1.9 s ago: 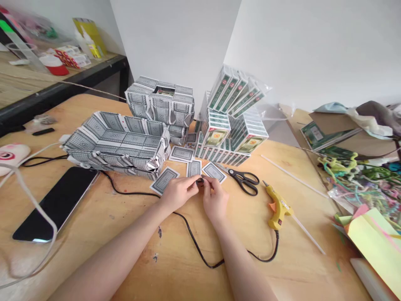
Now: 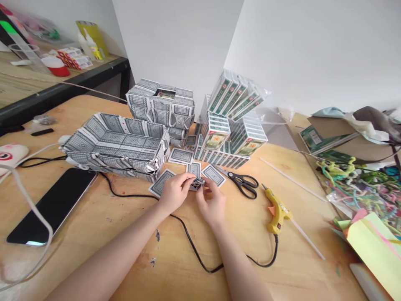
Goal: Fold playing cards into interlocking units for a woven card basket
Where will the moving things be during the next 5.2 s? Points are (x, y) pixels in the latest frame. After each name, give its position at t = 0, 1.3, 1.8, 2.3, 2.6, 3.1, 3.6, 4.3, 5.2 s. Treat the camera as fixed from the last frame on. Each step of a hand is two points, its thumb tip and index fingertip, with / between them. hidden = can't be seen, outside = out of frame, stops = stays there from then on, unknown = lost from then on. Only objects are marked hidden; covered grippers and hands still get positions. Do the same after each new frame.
left hand: (192, 180)/(196, 179) (193, 183)/(197, 172) (192, 187)/(199, 177) (192, 186)/(197, 180) (190, 186)/(197, 180) (191, 186)/(197, 181) (190, 188)/(198, 182) (189, 176)/(193, 173) (192, 182)/(199, 169)
right hand: (201, 188)/(201, 181) (208, 183)/(205, 183) (211, 184)/(207, 183) (209, 184)/(204, 185) (209, 184)/(205, 184) (209, 185)/(204, 184) (209, 183)/(205, 184) (208, 181)/(203, 181) (204, 181)/(195, 178)

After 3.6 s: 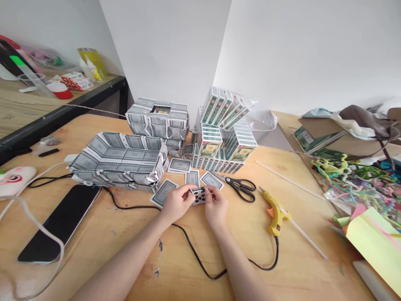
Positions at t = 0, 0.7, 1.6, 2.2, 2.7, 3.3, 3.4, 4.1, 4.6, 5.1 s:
folded playing card unit: (198, 196) (195, 190) (198, 194) (197, 194) (200, 184) (207, 185) (206, 186) (202, 190) stops
left hand: (190, 195)/(197, 189) (188, 185)/(192, 181) (191, 190)/(197, 177) (190, 186)/(196, 183) (182, 181)/(183, 178) (198, 192)/(197, 185) (202, 196)/(199, 188) (201, 199)/(198, 183) (198, 199)/(200, 181) (199, 198)/(200, 181)
right hand: (208, 190)/(204, 191) (206, 188)/(202, 188) (202, 188)/(194, 186) (202, 188)/(195, 188) (219, 184)/(214, 181) (220, 183)/(214, 179) (218, 184)/(212, 180) (210, 187)/(205, 183) (207, 187)/(203, 182) (207, 187)/(202, 182)

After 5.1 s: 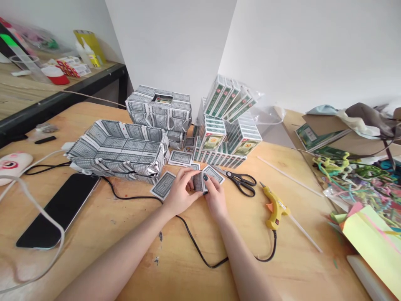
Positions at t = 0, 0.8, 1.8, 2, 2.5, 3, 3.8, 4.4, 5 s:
left hand: (199, 191)/(201, 174) (199, 193)/(200, 174) (197, 193)/(205, 177) (194, 189)/(200, 171) (195, 181)/(199, 173) (195, 184)/(198, 174) (195, 186)/(193, 166) (192, 187)/(199, 170) (192, 188)/(203, 174)
right hand: (207, 180)/(203, 176) (204, 181)/(202, 174) (204, 183)/(209, 172) (204, 184)/(212, 170) (192, 193)/(203, 172) (194, 192)/(202, 173) (207, 180)/(200, 177) (203, 182)/(200, 178) (204, 181)/(203, 186)

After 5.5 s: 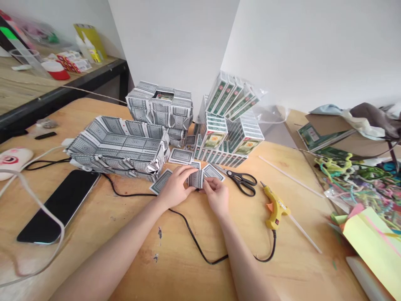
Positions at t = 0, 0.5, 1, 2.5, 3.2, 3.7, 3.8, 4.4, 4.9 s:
folded playing card unit: (196, 179) (196, 177) (197, 176) (111, 144) hidden hidden hidden hidden hidden
playing card (nine of clubs): (161, 181) (161, 181) (161, 181) (161, 181) (177, 183) (178, 185) (178, 185) (173, 187) (190, 174)
playing card: (194, 167) (194, 167) (194, 167) (194, 167) (193, 179) (194, 180) (194, 181) (196, 181) (210, 175)
left hand: (193, 186)/(200, 171) (194, 185)/(199, 170) (197, 180)/(196, 165) (106, 135)/(110, 151) (171, 193)/(176, 188) (176, 196)/(181, 194) (175, 196)/(180, 195) (179, 194)/(184, 183) (192, 180)/(198, 179)
right hand: (204, 180)/(203, 182) (200, 183)/(201, 179) (202, 182)/(205, 182) (206, 178)/(204, 183) (189, 191)/(192, 177) (192, 189)/(196, 175) (194, 190)/(197, 175) (196, 188)/(203, 177) (210, 183)/(210, 178)

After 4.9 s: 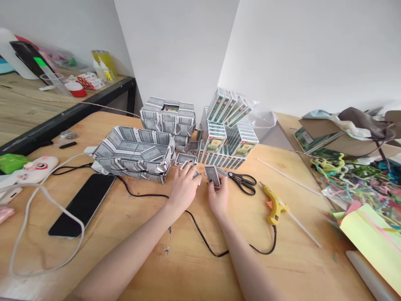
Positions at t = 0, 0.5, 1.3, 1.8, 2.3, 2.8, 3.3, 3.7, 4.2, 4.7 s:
playing card (nine of clubs): (195, 174) (198, 173) (206, 177) (197, 180) (203, 178) stops
playing card: (212, 176) (214, 173) (215, 175) (206, 183) (214, 177) stops
left hand: (197, 180)/(202, 179) (194, 180)/(204, 182) (199, 181)/(208, 176) (193, 174)/(193, 177) (197, 177)/(199, 168) (197, 174)/(199, 173) stops
right hand: (213, 183)/(213, 178) (219, 183)/(215, 175) (216, 178)/(214, 172) (209, 179)/(207, 173) (213, 179)/(214, 174) (210, 178)/(208, 180) stops

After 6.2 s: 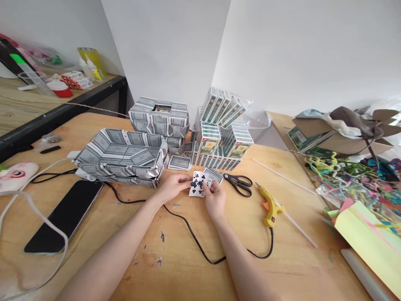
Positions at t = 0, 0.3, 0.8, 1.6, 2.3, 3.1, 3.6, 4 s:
left hand: (196, 185)/(198, 182) (198, 184)/(197, 182) (197, 182)/(195, 183) (191, 179)/(189, 186) (191, 179)/(186, 189) (188, 177)/(185, 187) (188, 175)/(183, 187) (186, 172)/(189, 182)
right hand: (204, 183)/(207, 191) (203, 183)/(208, 191) (203, 184)/(208, 189) (200, 185)/(204, 187) (200, 186)/(205, 189) (197, 187)/(202, 190) (195, 190)/(193, 189) (201, 185)/(200, 188)

